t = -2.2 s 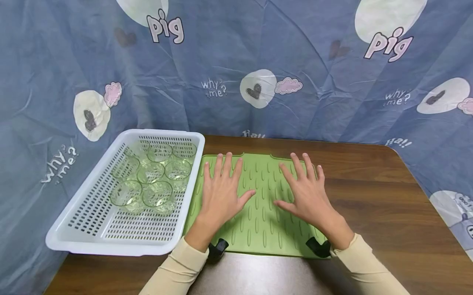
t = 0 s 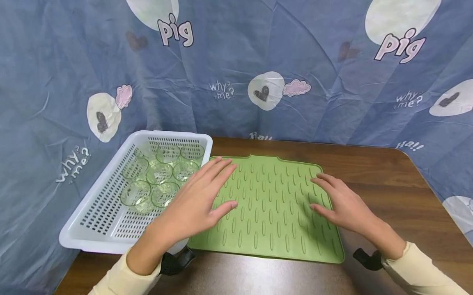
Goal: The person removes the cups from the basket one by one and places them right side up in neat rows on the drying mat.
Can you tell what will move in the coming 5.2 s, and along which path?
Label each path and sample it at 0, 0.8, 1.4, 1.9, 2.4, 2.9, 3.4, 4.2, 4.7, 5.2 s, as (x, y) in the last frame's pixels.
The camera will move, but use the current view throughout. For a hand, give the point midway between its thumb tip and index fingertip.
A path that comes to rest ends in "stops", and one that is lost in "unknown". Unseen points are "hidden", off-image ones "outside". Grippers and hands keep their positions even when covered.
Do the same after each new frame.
green glass cup: (138, 197) (138, 197) (138, 197) (138, 197) (138, 197) (138, 197) (138, 197) (139, 197) (135, 198) (123, 191)
left hand: (230, 183) (206, 181) (168, 172) (148, 168) (130, 171) (127, 189) (133, 193) (138, 196) (135, 194) (126, 188)
right hand: (303, 192) (325, 213) (323, 237) (322, 239) stops

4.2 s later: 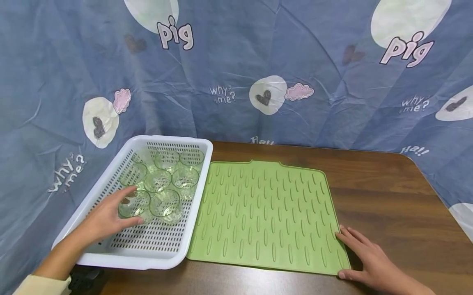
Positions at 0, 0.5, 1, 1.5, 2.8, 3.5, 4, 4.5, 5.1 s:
green glass cup: (136, 206) (131, 208) (115, 203) (122, 178) (187, 131) (221, 130) (249, 136) (267, 143) (285, 157)
left hand: (136, 203) (133, 201) (123, 196) (125, 179) (187, 128) (220, 127) (247, 131) (263, 139) (280, 155)

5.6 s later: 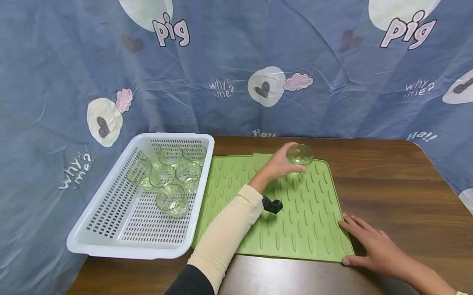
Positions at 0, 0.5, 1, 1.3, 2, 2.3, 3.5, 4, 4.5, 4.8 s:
green glass cup: (299, 159) (308, 163) (315, 165) stops
left hand: (293, 157) (302, 159) (309, 161) (310, 163) (311, 164) (311, 165) (270, 129) (235, 123) (187, 147) (175, 158)

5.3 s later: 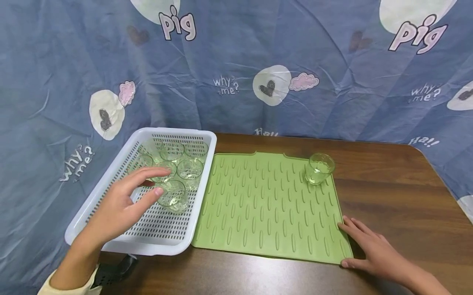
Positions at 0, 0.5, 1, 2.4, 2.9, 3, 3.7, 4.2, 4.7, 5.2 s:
green glass cup: (173, 196) (173, 196) (173, 196) (176, 201) (176, 201) (175, 200) (168, 194) (150, 190) (180, 165) (208, 152)
left hand: (161, 181) (154, 192) (162, 195) (174, 198) (174, 199) (174, 198) (166, 188) (151, 184) (181, 162) (209, 148)

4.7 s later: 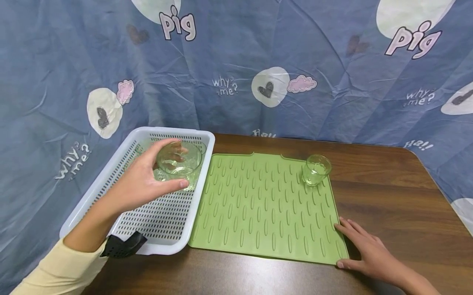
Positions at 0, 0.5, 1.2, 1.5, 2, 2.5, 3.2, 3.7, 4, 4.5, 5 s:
green glass cup: (180, 164) (207, 151) (235, 141) (251, 138) (267, 140) (275, 151) (282, 161) (285, 165) (289, 166) stops
left hand: (180, 162) (207, 148) (233, 138) (249, 135) (264, 136) (271, 148) (276, 157) (281, 160) (283, 163) stops

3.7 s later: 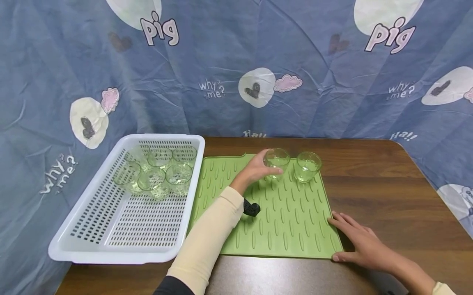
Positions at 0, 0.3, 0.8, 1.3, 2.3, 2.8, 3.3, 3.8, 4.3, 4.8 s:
left hand: (271, 160) (273, 162) (275, 164) (273, 165) (210, 152) (169, 155) (160, 163) (167, 170) (172, 174) (173, 175)

